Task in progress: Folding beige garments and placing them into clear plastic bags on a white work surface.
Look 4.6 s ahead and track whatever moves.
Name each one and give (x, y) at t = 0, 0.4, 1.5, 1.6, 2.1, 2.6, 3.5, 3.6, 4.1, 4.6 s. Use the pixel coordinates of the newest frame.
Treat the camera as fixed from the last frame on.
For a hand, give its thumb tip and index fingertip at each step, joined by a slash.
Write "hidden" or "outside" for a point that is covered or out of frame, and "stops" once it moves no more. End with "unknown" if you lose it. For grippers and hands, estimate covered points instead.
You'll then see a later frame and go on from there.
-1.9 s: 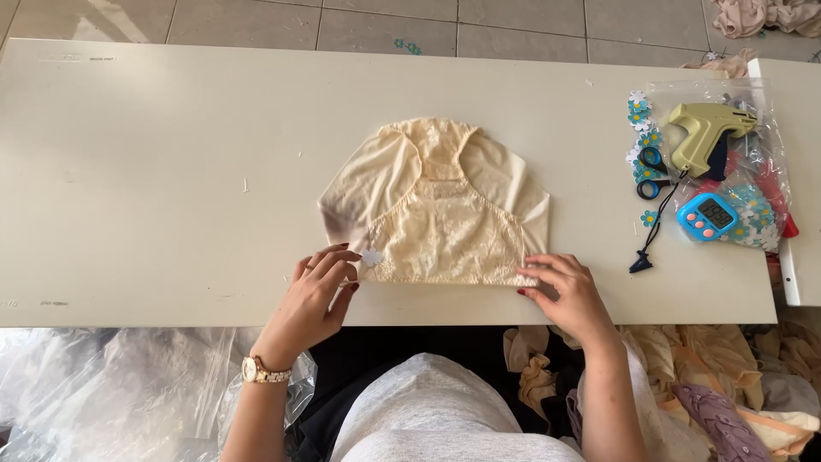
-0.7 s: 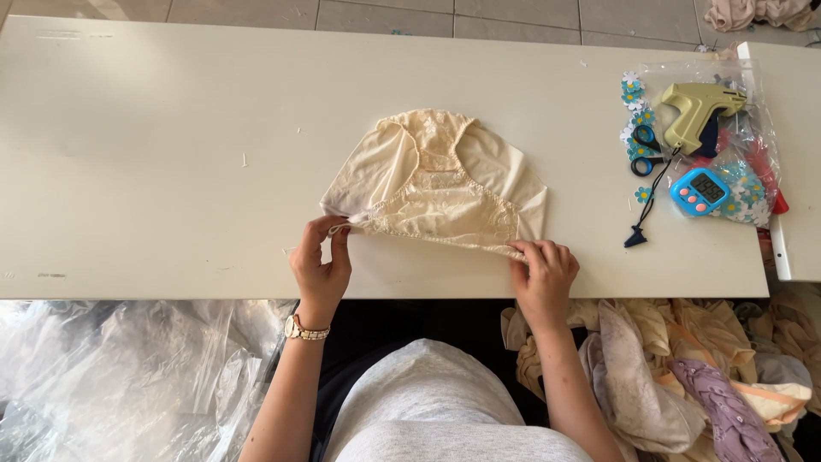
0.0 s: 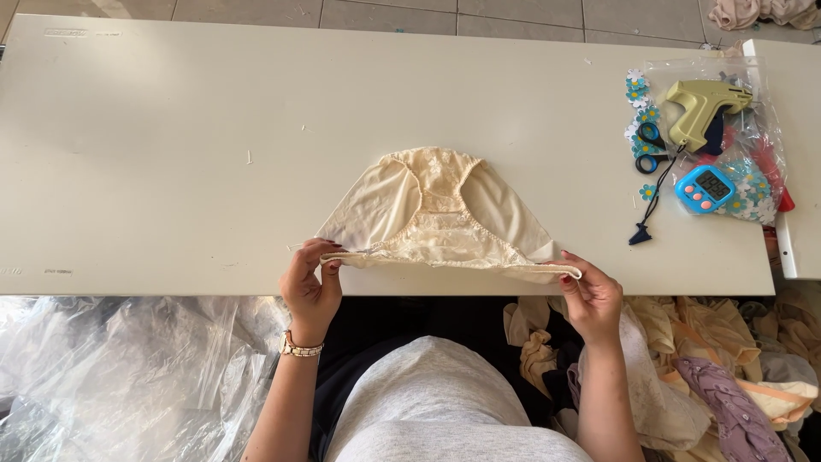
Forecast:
left hand: (330, 253)/(332, 250) (327, 253)/(330, 249) (335, 151)/(337, 159) (336, 143)/(337, 153) (399, 179)/(378, 140) (438, 215)/(431, 180) (353, 243)/(351, 225) (362, 247)/(356, 223) (357, 229)/(359, 220) (346, 233)/(349, 232)
right hand: (561, 274)/(555, 277) (568, 267)/(555, 269) (556, 170)/(548, 197) (553, 165)/(546, 191) (506, 187)/(527, 163) (442, 218)/(462, 182) (530, 270)/(525, 245) (528, 269)/(524, 247) (512, 248)/(517, 242) (525, 246)/(528, 249)

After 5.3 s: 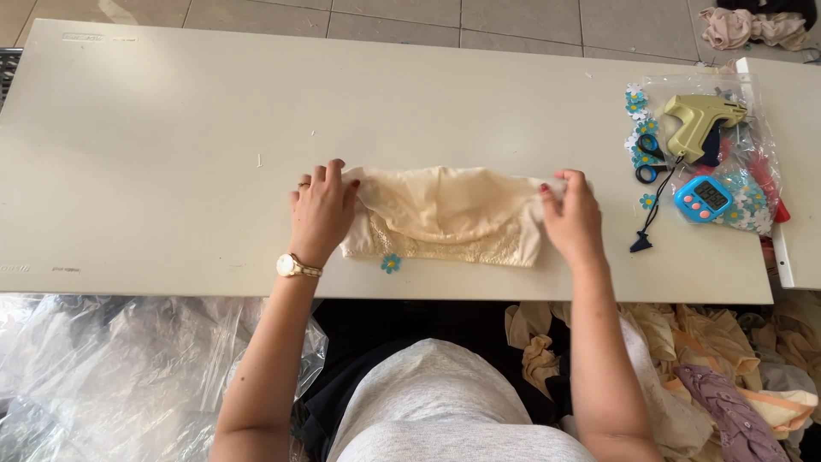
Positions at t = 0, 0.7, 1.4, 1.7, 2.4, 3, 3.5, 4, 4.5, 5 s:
beige lace underwear: (444, 213) (438, 211) (438, 211) (438, 211) (438, 211) (447, 212) (451, 210) (451, 212) (450, 216) (475, 216)
left hand: (354, 187)/(341, 171) (384, 221)/(379, 188) (371, 221)/(368, 198) (372, 220)/(366, 203) (366, 200)/(343, 176) (362, 198)/(362, 173) (361, 198)/(356, 165) (359, 193)/(354, 165) (360, 185)/(358, 167) (441, 173)/(435, 152)
right hand: (542, 189)/(558, 176) (452, 241)/(453, 209) (455, 243)/(455, 216) (458, 243)/(459, 227) (399, 228)/(415, 191) (353, 265)/(371, 223) (379, 238)/(373, 217) (376, 243)/(373, 232) (359, 254)/(360, 248) (449, 228)/(456, 227)

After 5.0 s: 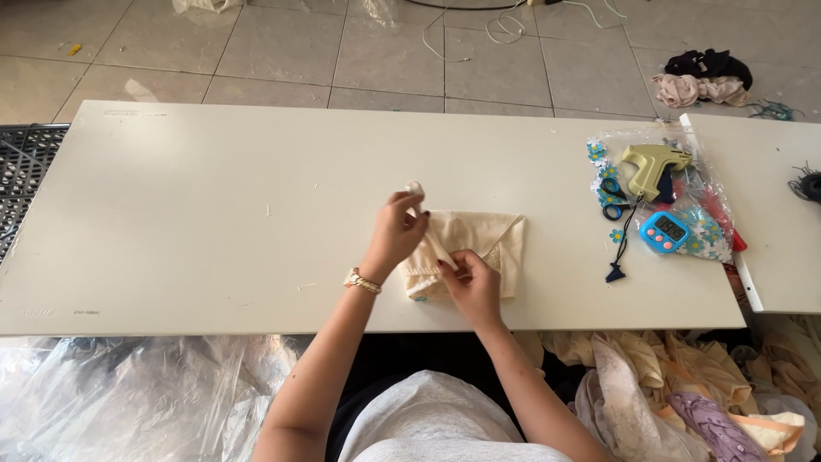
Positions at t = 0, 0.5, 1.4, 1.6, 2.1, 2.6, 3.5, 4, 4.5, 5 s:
beige lace underwear: (459, 253) (468, 252) (467, 254) (462, 255) (457, 247) (445, 237) (441, 254) (440, 276) stops
left hand: (428, 215)/(422, 199) (475, 222)/(471, 205) (409, 236)/(414, 216) (442, 258)/(442, 224) (445, 278)/(436, 244) (402, 297)/(410, 268) (411, 287)/(417, 277) (427, 342)/(414, 282) (404, 264)/(403, 263) (418, 233)/(418, 222)
right hand: (437, 263)/(443, 262) (481, 270)/(482, 271) (470, 254)/(476, 226) (459, 236)/(464, 213) (438, 248)/(445, 217) (445, 278)/(446, 254) (469, 301)/(461, 288) (471, 333)/(459, 312) (469, 279)/(471, 276) (472, 269)/(476, 268)

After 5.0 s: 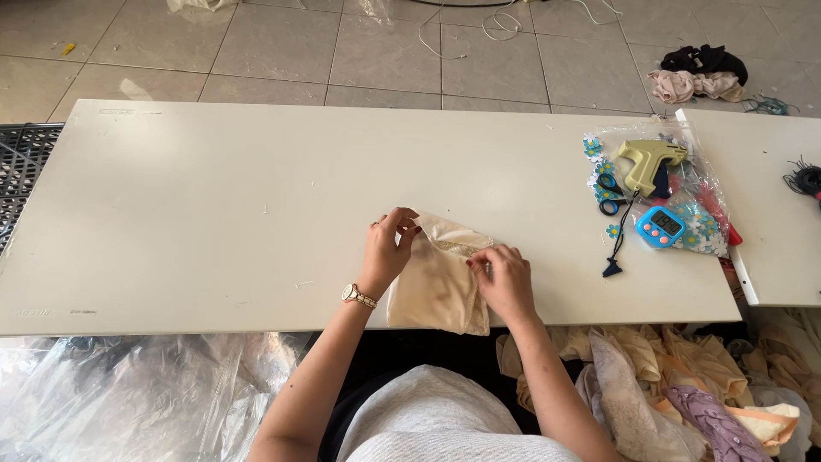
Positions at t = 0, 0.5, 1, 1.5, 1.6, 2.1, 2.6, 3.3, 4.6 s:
beige lace underwear: (440, 275) (439, 271) (440, 270) (440, 264) (440, 266) (446, 269) (440, 231) (417, 203) (422, 213)
left hand: (415, 228)/(416, 218) (407, 235)/(407, 222) (406, 339)/(410, 306) (404, 306)/(408, 303) (406, 298)/(411, 298) (414, 257)/(409, 241) (412, 210)/(404, 183) (395, 210)/(389, 183) (421, 225)/(418, 195)
right hand: (470, 264)/(474, 263) (475, 259)/(480, 242) (450, 339)/(457, 304) (460, 313)/(461, 305) (460, 312)/(462, 303) (467, 265)/(476, 254) (460, 209)/(468, 193) (458, 214)/(452, 202) (414, 231)/(426, 202)

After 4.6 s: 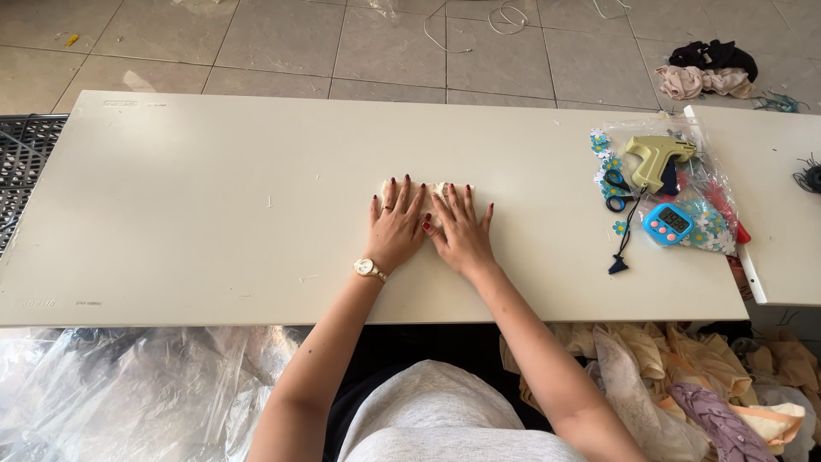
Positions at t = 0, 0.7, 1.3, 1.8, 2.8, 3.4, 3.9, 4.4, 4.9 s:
clear plastic bag: hidden hidden hidden hidden hidden hidden (148, 236) (343, 128) (405, 133)
left hand: (427, 218)/(424, 188) (432, 226)/(431, 203) (412, 206)/(399, 181) (415, 211)/(414, 182) (227, 349)/(214, 339) (246, 357)/(239, 352) (188, 202)/(183, 224) (415, 182)/(413, 183) (431, 213)/(432, 212)
right hand: (421, 223)/(432, 195) (444, 215)/(446, 204) (452, 210)/(464, 196) (458, 205)/(471, 188) (462, 217)/(469, 203) (462, 211)/(468, 196) (465, 213)/(472, 195) (463, 214)/(470, 196) (452, 218)/(461, 188)

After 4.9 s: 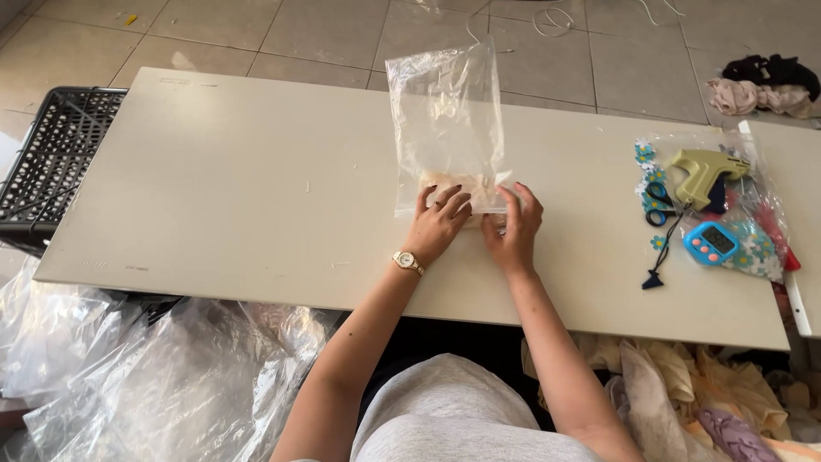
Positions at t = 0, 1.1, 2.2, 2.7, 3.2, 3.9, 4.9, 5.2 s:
beige lace underwear: (462, 200) (462, 200) (462, 200) (462, 200) (462, 200) (462, 200) (466, 209) (466, 223)
clear plastic bag: (448, 130) (462, 152) (491, 149) (477, 153) (457, 148) (456, 149) (420, 127) (421, 126)
left hand: (466, 211)/(467, 210) (462, 209)/(462, 209) (439, 200)/(447, 192) (442, 204)/(449, 202) (419, 194)/(422, 187) (459, 209)/(459, 219) (413, 198)/(428, 172) (413, 198)/(428, 173)
right hand: (486, 217)/(498, 188) (494, 210)/(526, 185) (513, 206)/(517, 200) (514, 202)/(530, 200) (508, 208)/(510, 197) (528, 204)/(548, 194) (459, 205)/(469, 171) (451, 218)/(468, 210)

